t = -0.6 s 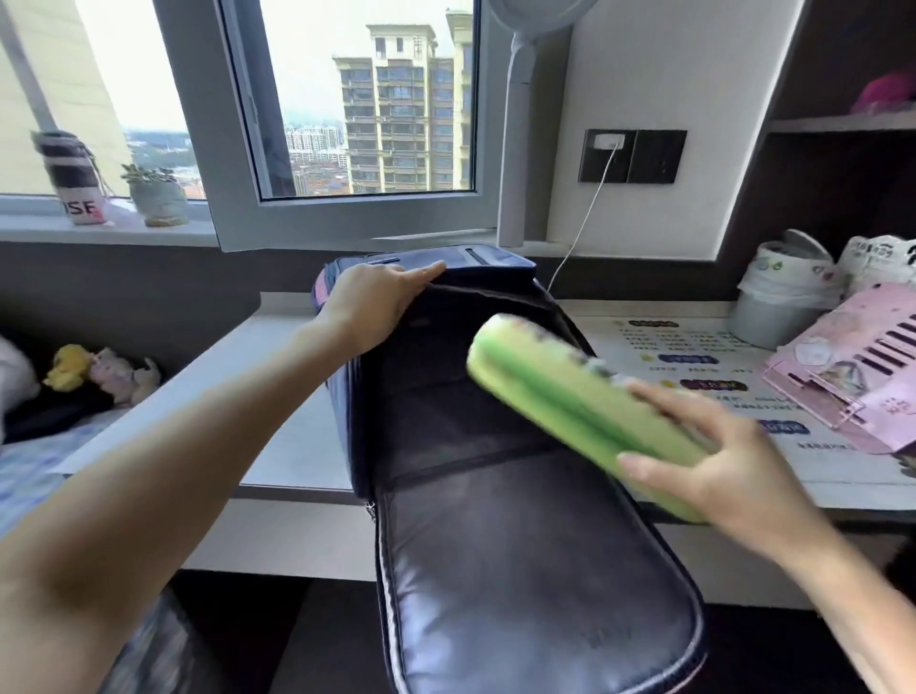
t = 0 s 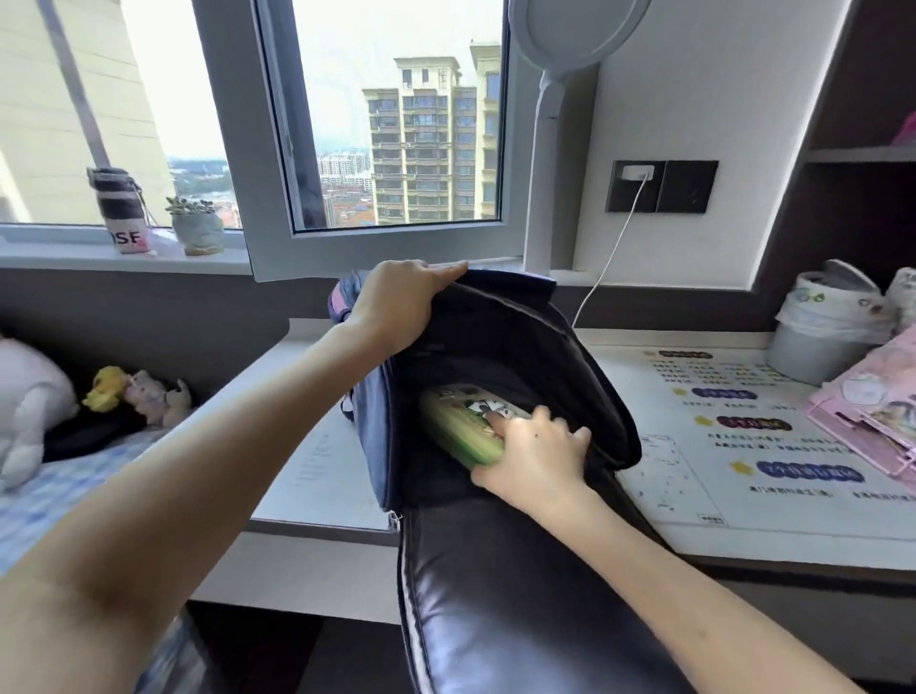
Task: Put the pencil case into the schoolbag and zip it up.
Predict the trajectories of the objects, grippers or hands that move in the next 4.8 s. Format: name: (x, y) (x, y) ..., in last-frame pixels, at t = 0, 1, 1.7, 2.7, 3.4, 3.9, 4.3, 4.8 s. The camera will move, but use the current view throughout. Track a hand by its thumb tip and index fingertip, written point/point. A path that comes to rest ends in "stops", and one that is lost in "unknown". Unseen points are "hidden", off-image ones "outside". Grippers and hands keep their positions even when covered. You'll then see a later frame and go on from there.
green pencil case: (477, 424) (488, 429) (491, 448) hidden hidden hidden hidden hidden
navy and pink schoolbag: (479, 393) (479, 392) (475, 452) (481, 388) (502, 372) (464, 380) (469, 391) (457, 395)
left hand: (416, 282)/(463, 249) (436, 328)/(446, 309) (401, 563)/(404, 576) (359, 444)/(355, 443) (406, 441)/(400, 376) (422, 408)/(386, 381) (410, 446)/(400, 432) (374, 452)/(370, 435)
right hand: (475, 471)/(490, 423) (508, 450)/(499, 395) outside (397, 436)/(402, 445) (420, 393)/(432, 406) (387, 399)/(407, 407) (388, 362)/(399, 368) (372, 303)/(393, 309)

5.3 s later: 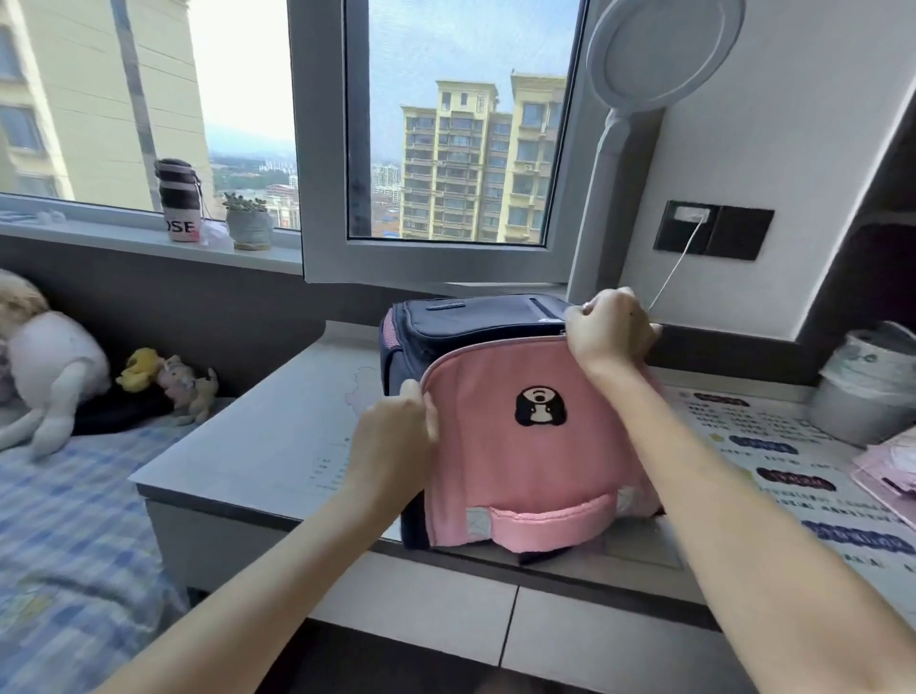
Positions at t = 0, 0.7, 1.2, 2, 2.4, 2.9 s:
navy and pink schoolbag: (515, 415) (534, 433) (544, 434) (386, 300) (271, 335) (254, 340)
left hand: (423, 387)/(413, 408) (637, 384)/(640, 374) (652, 333)/(641, 339) (300, 96)/(286, 108) (146, 201)/(107, 205) (188, 204)/(162, 182)
right hand: (585, 309)/(584, 314) (673, 417)/(684, 427) (704, 504)/(703, 510) (451, 328)/(512, 246) (313, 348)/(397, 283) (328, 368)/(354, 304)

